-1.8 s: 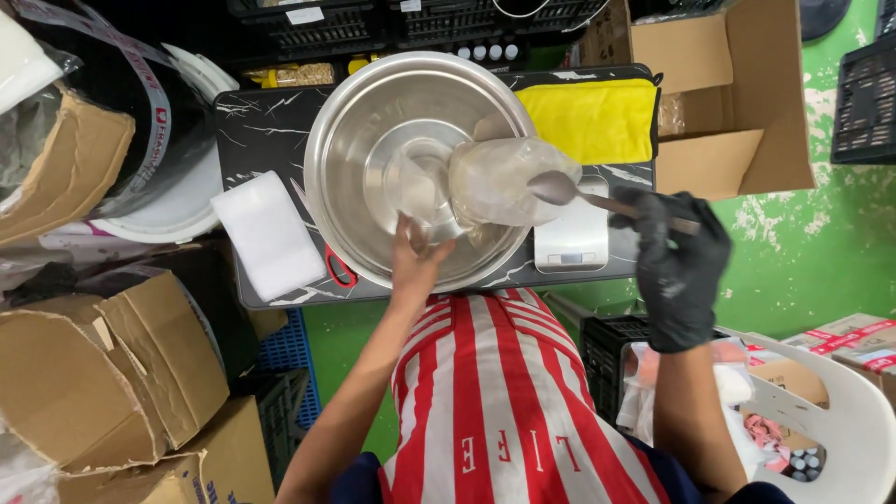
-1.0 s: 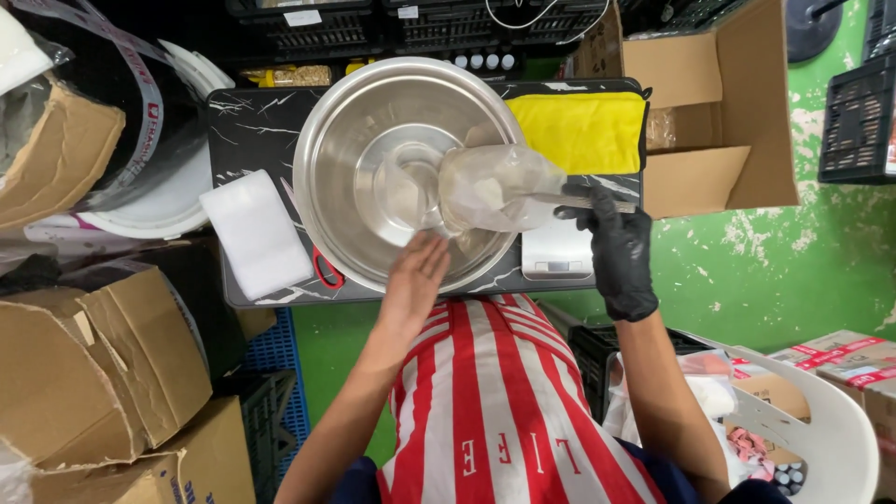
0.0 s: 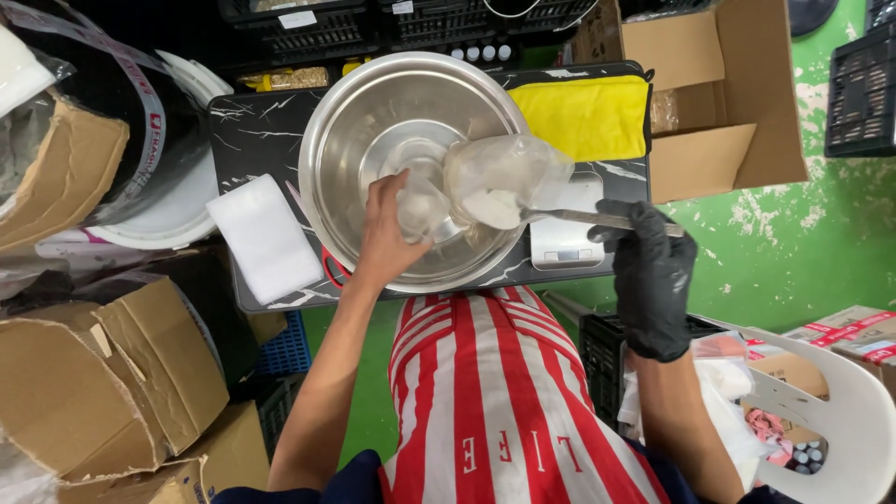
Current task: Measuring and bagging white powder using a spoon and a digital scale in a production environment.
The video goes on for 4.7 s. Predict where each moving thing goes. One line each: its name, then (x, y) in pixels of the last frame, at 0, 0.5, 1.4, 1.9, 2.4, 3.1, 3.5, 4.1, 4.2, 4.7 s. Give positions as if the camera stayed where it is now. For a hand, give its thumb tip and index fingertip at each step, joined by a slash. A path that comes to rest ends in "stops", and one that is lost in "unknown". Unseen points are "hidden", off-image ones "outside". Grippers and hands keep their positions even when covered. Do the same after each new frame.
metal spoon: (567, 216) (430, 239) (705, 222) (775, 232) (773, 220) (789, 246) (796, 278) (792, 304) (774, 309) (678, 312)
small clear plastic bag of white powder: (419, 204) (423, 206) (575, 257) (614, 221) (614, 221) (617, 221) (599, 215) (638, 242) (648, 261) (597, 278)
left hand: (431, 240)/(409, 170) (448, 246)/(407, 162) (581, 290)/(576, 216) (635, 276)/(593, 196) (564, 299)/(550, 264) (631, 257)/(598, 186) (602, 240)/(579, 202) (605, 254)/(612, 225) (602, 266)/(619, 238) (525, 294)/(533, 255)
right hand: (639, 203)/(612, 208) (437, 263)/(443, 248) (788, 257)/(745, 232) (857, 249)/(822, 241) (855, 232)/(817, 225) (882, 273)/(831, 252) (888, 319)/(834, 296) (858, 298)/(802, 307) (843, 300)/(792, 323) (789, 310)/(717, 310)

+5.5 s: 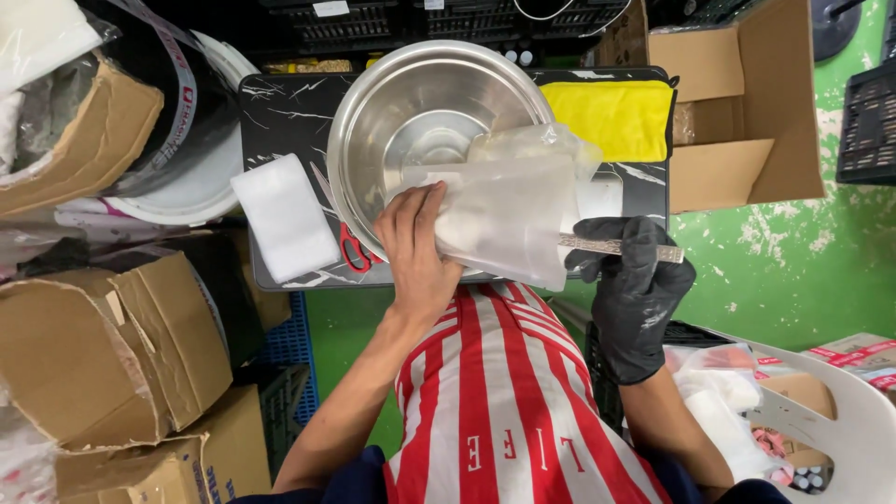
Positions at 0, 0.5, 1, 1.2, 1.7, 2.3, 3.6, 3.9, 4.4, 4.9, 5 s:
metal spoon: (567, 241) (626, 215) (587, 182) (659, 196) (804, 264) (803, 262) (714, 304) (650, 284) (659, 221) (697, 209) (748, 221)
small clear plastic bag of white powder: (497, 217) (451, 182) (472, 265) (564, 281) (610, 215) (608, 213) (636, 276) (570, 259) (442, 216) (554, 282) (597, 262)
left hand: (438, 218)/(443, 185) (401, 212)/(402, 163) (478, 290)/(462, 227) (562, 306)/(557, 247) (606, 242)/(591, 194) (578, 283)/(546, 235) (577, 256)/(572, 234) (514, 245)/(504, 227) (413, 236)/(397, 217) (555, 298)/(539, 258) (592, 275)/(583, 239)
right hand: (645, 222)/(599, 237) (728, 226)/(692, 237) (603, 191)/(595, 189) (701, 208)/(684, 210) (877, 293)/(837, 277) (890, 281)/(844, 275) (778, 299)/(744, 308) (752, 276)/(713, 290) (743, 223)/(690, 223) (714, 230)/(712, 226) (793, 250)/(770, 233)

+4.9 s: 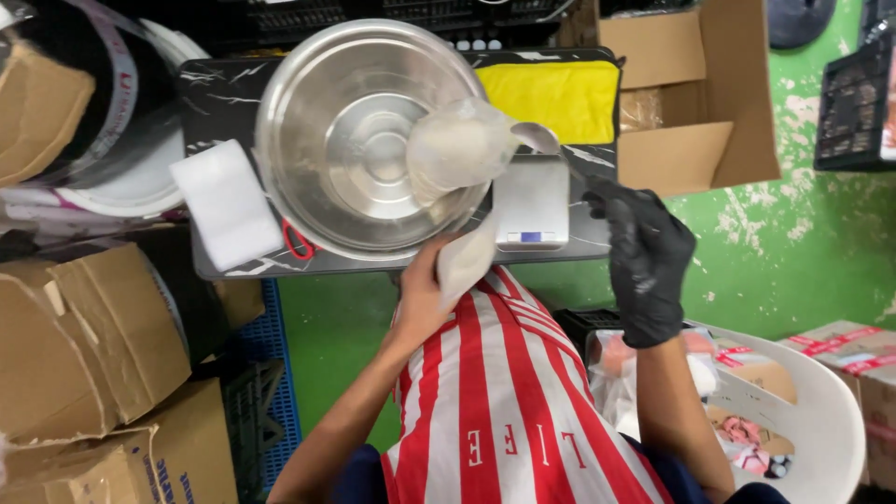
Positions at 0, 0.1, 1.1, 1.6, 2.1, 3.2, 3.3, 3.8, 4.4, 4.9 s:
metal spoon: (580, 174) (634, 187) (736, 205) (744, 220) (738, 206) (539, 198) (528, 192) (508, 153) (550, 140) (537, 134)
small clear plastic bag of white powder: (468, 259) (515, 239) (559, 196) (560, 194) (555, 187) (495, 250) (486, 252) (412, 248) (404, 213) (430, 213)
left hand: (472, 277)/(456, 236) (513, 253)/(503, 217) (517, 262)/(502, 231) (549, 234)/(537, 224) (534, 217)/(532, 217) (454, 230)/(445, 251) (440, 229)/(434, 250) (377, 208)/(390, 221) (366, 182)/(370, 192) (377, 205)/(387, 207)
right hand: (596, 195)/(596, 192) (675, 214)/(656, 199) (807, 228)/(765, 212) (802, 249)/(771, 227) (787, 230)/(748, 208) (570, 134)/(549, 165) (554, 130)/(535, 161) (571, 84)/(544, 109) (620, 112)/(590, 130) (591, 153)/(567, 143)

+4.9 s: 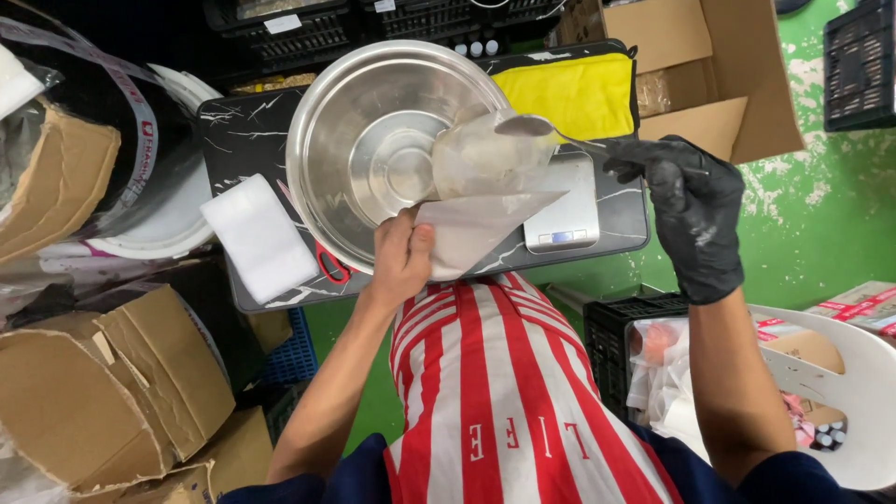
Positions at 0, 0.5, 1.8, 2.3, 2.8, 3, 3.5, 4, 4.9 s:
metal spoon: (588, 144) (667, 229) (652, 192) (679, 270) (689, 252) (693, 247) (700, 235) (709, 240) (699, 225)
small clear plastic bag of white powder: (473, 228) (478, 224) (485, 241) (575, 239) (616, 199) (615, 192) (597, 198) (592, 187) (599, 187)
left hand: (426, 228)/(431, 227) (437, 233)/(444, 227) (435, 244)/(433, 252) (537, 232)/(545, 221) (589, 201)/(598, 199) (580, 191)/(585, 191) (570, 200)/(574, 196) (554, 207)/(549, 167) (602, 227)/(551, 173)
right hand: (650, 158)/(618, 148) (770, 265)/(744, 255) (725, 223)/(666, 197) (621, 241)/(635, 237) (650, 197)/(657, 190) (654, 196)/(661, 191) (639, 214)/(641, 208) (649, 205)/(641, 192) (644, 201)/(641, 178)

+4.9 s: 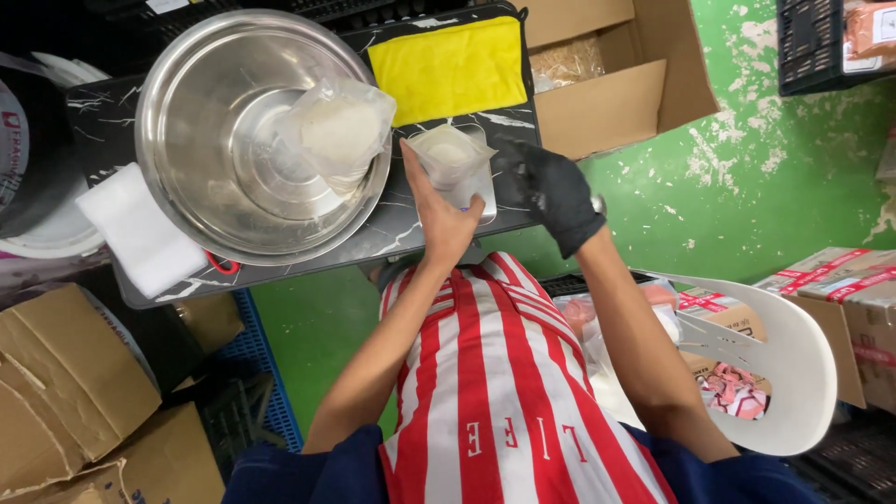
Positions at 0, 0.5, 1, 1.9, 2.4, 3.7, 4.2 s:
metal spoon: (563, 192) (576, 174) (598, 259) (333, 185) (298, 185) (397, 123) (566, 146)
small clear plastic bag of white powder: (451, 155) (462, 165) (443, 242) (298, 284) (276, 284) (415, 199) (441, 168)
left hand: (474, 200)/(402, 143) (486, 197)/(458, 138) (457, 264)/(489, 197) (250, 210)/(369, 249) (227, 210)/(348, 249) (449, 246)/(415, 165) (463, 236)/(403, 150)
right hand: (505, 169)/(503, 145) (580, 157)/(569, 153) (768, 291)/(639, 249) (288, 96)/(333, 176) (242, 91)/(307, 186) (406, 140)/(398, 138) (658, 144)/(594, 147)

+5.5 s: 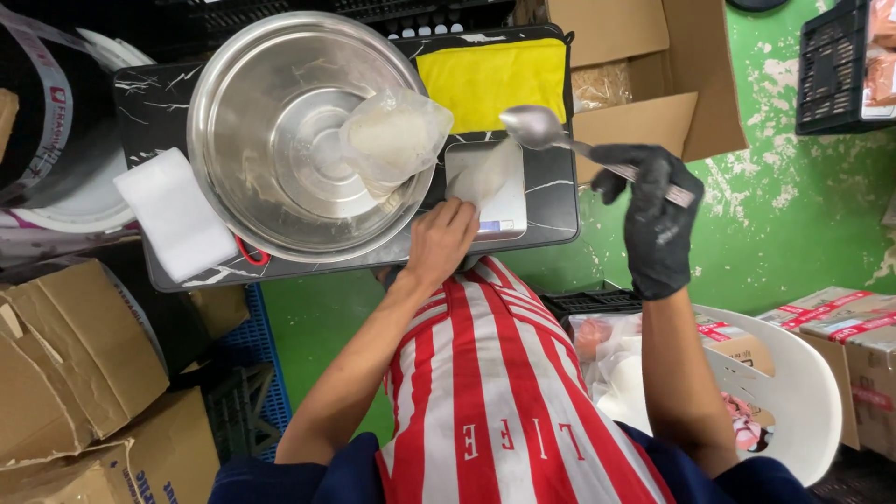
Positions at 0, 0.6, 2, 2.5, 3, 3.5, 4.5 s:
metal spoon: (591, 154) (428, 118) (411, 120) (411, 120) (411, 120) (411, 120) hidden
small clear plastic bag of white powder: (483, 175) (404, 251) (255, 217) (134, 194) (90, 209) (400, 287) (695, 480)
empty clear plastic bag: hidden hidden hidden hidden hidden (155, 214) (513, 391)
left hand: (473, 212)/(468, 222) (341, 246)/(340, 268) (220, 200)/(227, 220) (108, 182)/(121, 187) (179, 234)/(140, 199) (173, 233)/(162, 221) (504, 399)/(501, 386)
right hand: (652, 150)/(597, 153) (445, 97)/(460, 51) (282, 197)/(281, 178) (137, 166)/(137, 139) (105, 194)/(117, 183) (415, 299)/(424, 297) outside

